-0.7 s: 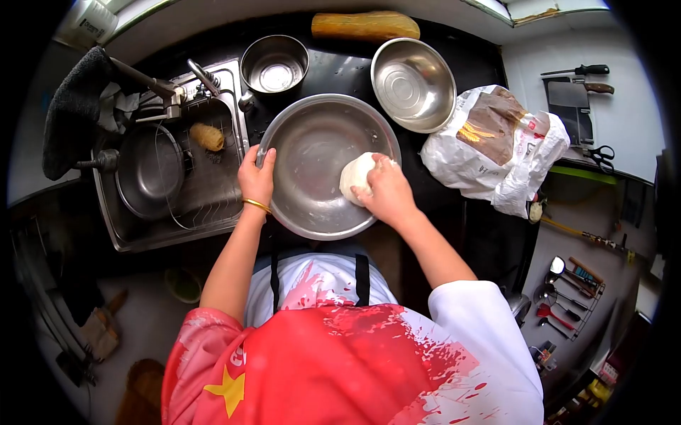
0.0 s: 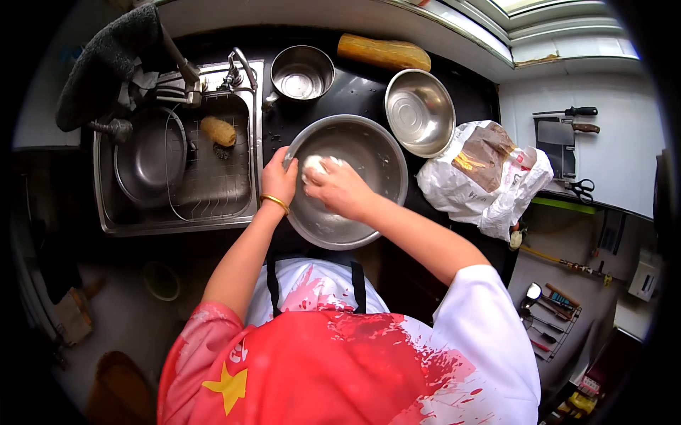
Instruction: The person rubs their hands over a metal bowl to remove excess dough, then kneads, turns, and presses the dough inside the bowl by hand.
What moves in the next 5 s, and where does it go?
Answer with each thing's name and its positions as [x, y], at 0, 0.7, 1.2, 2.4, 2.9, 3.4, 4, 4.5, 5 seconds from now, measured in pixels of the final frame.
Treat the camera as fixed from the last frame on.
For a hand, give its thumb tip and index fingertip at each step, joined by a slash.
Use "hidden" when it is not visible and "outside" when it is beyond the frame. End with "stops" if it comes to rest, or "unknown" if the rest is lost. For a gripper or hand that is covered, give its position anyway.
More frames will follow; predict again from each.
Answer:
white dough ball: [319, 173] [357, 195] [319, 174] stops
left hand: [295, 160]/[291, 149] [295, 164]/[290, 137] [297, 159]/[294, 138] [293, 161]/[287, 143] [296, 163]/[290, 144] [297, 164]/[291, 145] [303, 158]/[300, 138] [306, 159]/[303, 141] [308, 156]/[306, 137]
right hand: [324, 196]/[312, 189] [355, 209]/[370, 192] [334, 180]/[331, 156] [358, 185]/[352, 173] [352, 202]/[347, 200] [334, 223]/[325, 223] [379, 180]/[383, 171] [382, 189]/[386, 181] [392, 191]/[394, 180]

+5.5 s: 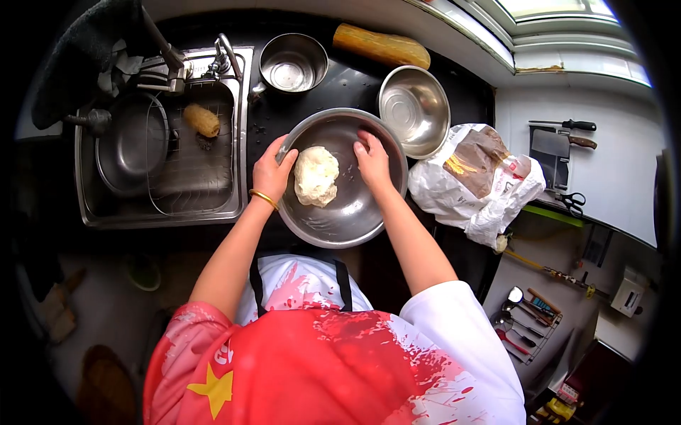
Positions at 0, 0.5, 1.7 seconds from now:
white dough ball: [316, 176] [328, 173] [339, 193]
right hand: [354, 147]/[355, 140] [321, 148]/[321, 126] [309, 205]/[308, 185]

